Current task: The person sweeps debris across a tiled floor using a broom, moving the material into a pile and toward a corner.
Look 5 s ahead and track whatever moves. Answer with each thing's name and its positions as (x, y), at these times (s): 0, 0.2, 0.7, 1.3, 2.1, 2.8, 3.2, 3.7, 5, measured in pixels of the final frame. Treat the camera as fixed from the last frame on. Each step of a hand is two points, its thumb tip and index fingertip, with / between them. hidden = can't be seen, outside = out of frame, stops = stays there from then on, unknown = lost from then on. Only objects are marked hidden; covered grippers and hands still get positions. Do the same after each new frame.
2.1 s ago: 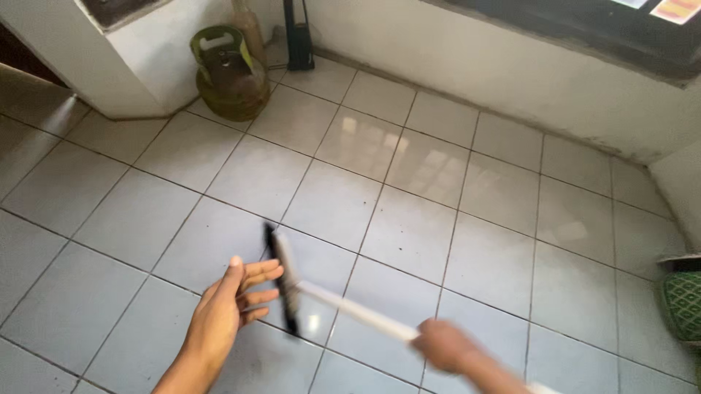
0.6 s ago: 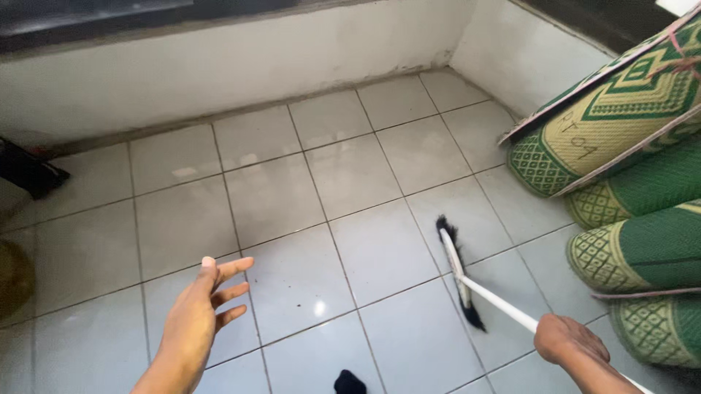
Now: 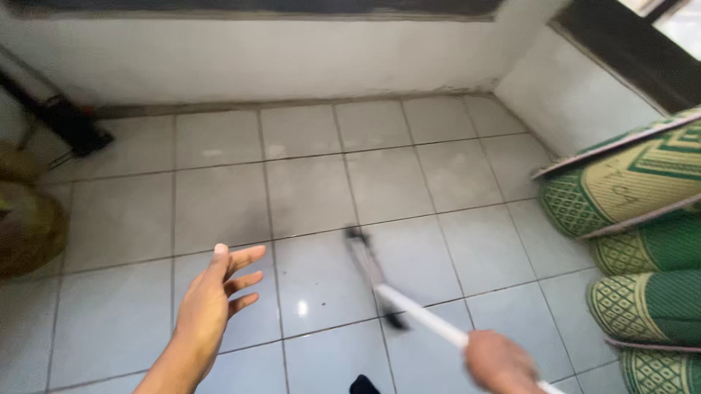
broom with white handle and black bristles: (414, 310) (318, 340) (379, 226) (272, 294) (393, 263) (209, 343) (217, 250) (103, 303) outside
left hand: (220, 241)/(261, 252) (190, 265)/(237, 272) (73, 323)/(147, 313) (45, 332)/(124, 312) (15, 393)/(108, 349) outside outside outside unknown
right hand: (473, 352)/(474, 352) (386, 366)/(386, 365) (424, 238)/(428, 238) (329, 292)/(330, 290) (455, 270)/(453, 266) (280, 320)/(293, 306) (256, 235)/(272, 231) (157, 260)/(175, 244) outside

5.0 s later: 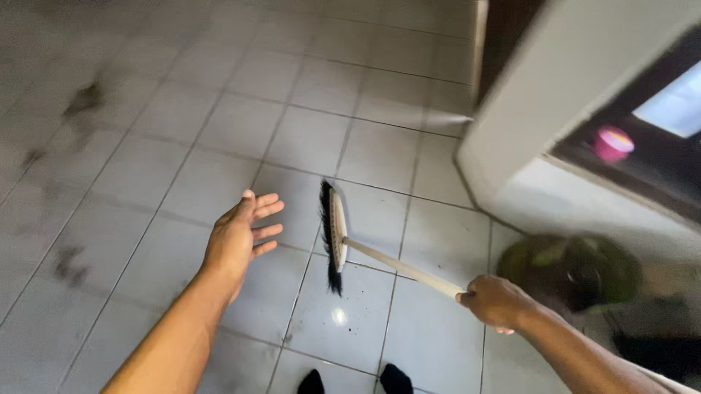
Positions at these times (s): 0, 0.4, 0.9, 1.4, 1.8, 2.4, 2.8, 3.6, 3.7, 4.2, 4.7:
broom with white handle and black bristles: (392, 263) (336, 305) (356, 264) (270, 235) (159, 315) (197, 214) (99, 281) outside outside (112, 153) (7, 177)
left hand: (246, 192)/(276, 198) (211, 223)/(246, 222) (129, 237)/(176, 237) (60, 201)/(114, 196) outside/(35, 214) outside outside outside outside outside outside
right hand: (457, 295)/(474, 313) (399, 303)/(411, 303) (403, 250)/(413, 248) (331, 224)/(346, 225) (217, 287)/(230, 281) (251, 197)/(267, 200) (167, 249)/(184, 244) (69, 217)/(93, 217) (81, 214)/(102, 214) (146, 145)/(162, 145) (44, 165)/(67, 168)

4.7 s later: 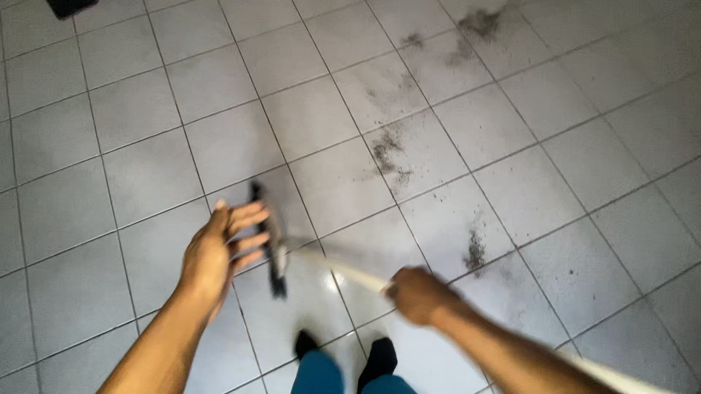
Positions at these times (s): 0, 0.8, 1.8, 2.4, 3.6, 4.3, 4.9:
broom with white handle and black bristles: (334, 266) (450, 251) (421, 253) (397, 285) (475, 315) (449, 268) (389, 203)
left hand: (218, 202)/(261, 206) (207, 224)/(251, 228) (242, 160)/(280, 177) (277, 155)/(307, 179) (365, 132)/(380, 162) (357, 137)/(377, 161) (421, 87)/(432, 116)
right hand: (383, 291)/(394, 297) (513, 281)/(529, 293) (484, 291)/(484, 297) (471, 350)/(471, 356) (518, 393)/outside (506, 320)/(511, 329) (428, 244)/(432, 253)

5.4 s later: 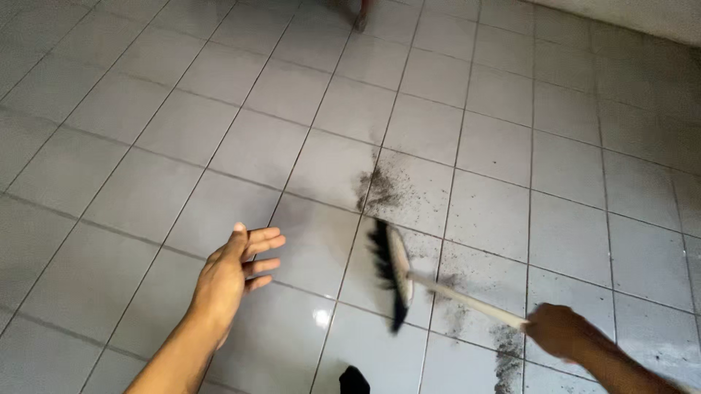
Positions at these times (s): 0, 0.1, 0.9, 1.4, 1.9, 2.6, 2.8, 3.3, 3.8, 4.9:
broom with white handle and black bristles: (453, 295) (431, 284) (429, 301) (276, 227) (404, 232) (279, 148) (365, 175) (279, 85) (380, 150) (384, 93)
left hand: (240, 220)/(277, 232) (224, 204)/(263, 219) (221, 162)/(257, 185) (226, 99)/(260, 129) (227, 48)/(256, 81) outside outside outside outside outside
right hand: (519, 330)/(528, 342) (495, 323)/(502, 333) (489, 344)/(499, 359) (313, 262)/(320, 267) (448, 268)/(468, 284) (311, 187)/(320, 199) (399, 209)/(405, 223) (300, 112)/(306, 121) (405, 175)/(412, 186) (396, 103)/(398, 113)

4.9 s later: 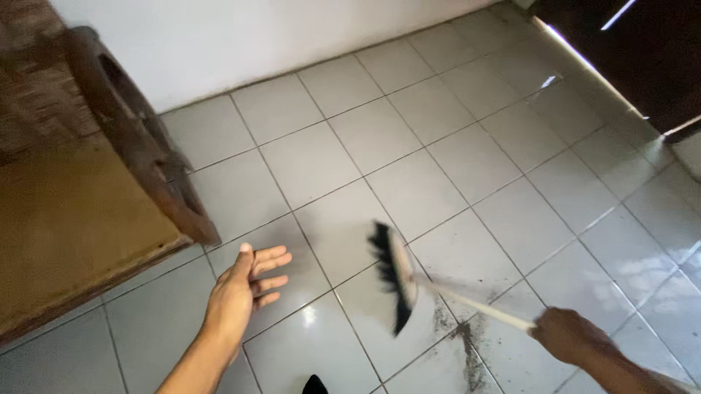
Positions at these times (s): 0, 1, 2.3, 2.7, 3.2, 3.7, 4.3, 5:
broom with white handle and black bristles: (464, 301) (451, 238) (357, 161) (344, 179) (467, 152) (522, 165) (587, 294) (498, 350)
left hand: (246, 240)/(285, 251) (263, 104)/(292, 129) (286, 32)/(298, 59) (314, 22)/(323, 49) (395, 34)/(397, 60) (531, 56)/(523, 84) (674, 165)/(652, 191) outside
right hand: (526, 331)/(541, 342) (498, 269)/(513, 280) (395, 196)/(398, 201) (381, 204)/(389, 212) (488, 184)/(490, 199) (531, 212)/(515, 232) (551, 330)/(532, 342) (471, 330)/(456, 337)

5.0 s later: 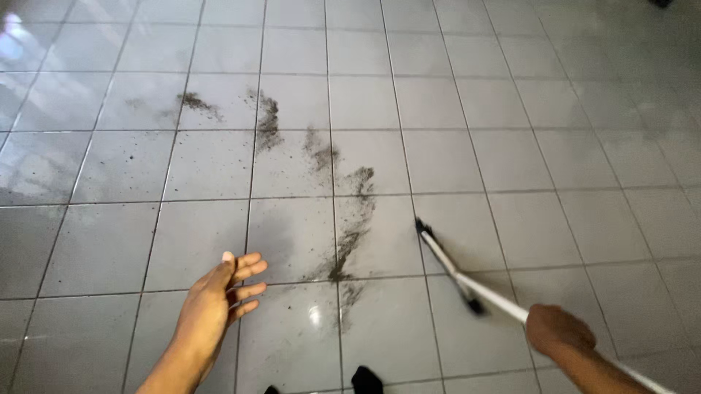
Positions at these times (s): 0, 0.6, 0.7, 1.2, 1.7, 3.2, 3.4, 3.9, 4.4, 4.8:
broom with white handle and black bristles: (487, 294) (414, 268) (454, 244) (451, 265) (473, 207) (428, 297) (432, 288) (454, 262) (423, 237) (481, 196)
left hand: (228, 249)/(258, 258) (321, 191)/(339, 206) (336, 181)/(353, 198) (344, 167)/(361, 182) (324, 158)/(342, 174) (344, 193)/(362, 208) (335, 192)/(355, 207) (313, 183)/(336, 200) (322, 152)/(347, 169) (334, 134)/(356, 152)
right hand: (537, 331)/(546, 332) (480, 291)/(489, 298) (524, 268)/(534, 279) (508, 283)/(516, 288) (527, 224)/(536, 232) (492, 319)/(495, 332) (496, 309)/(510, 313) (502, 301)/(510, 300) (485, 264)/(498, 275) (524, 217)/(535, 223)

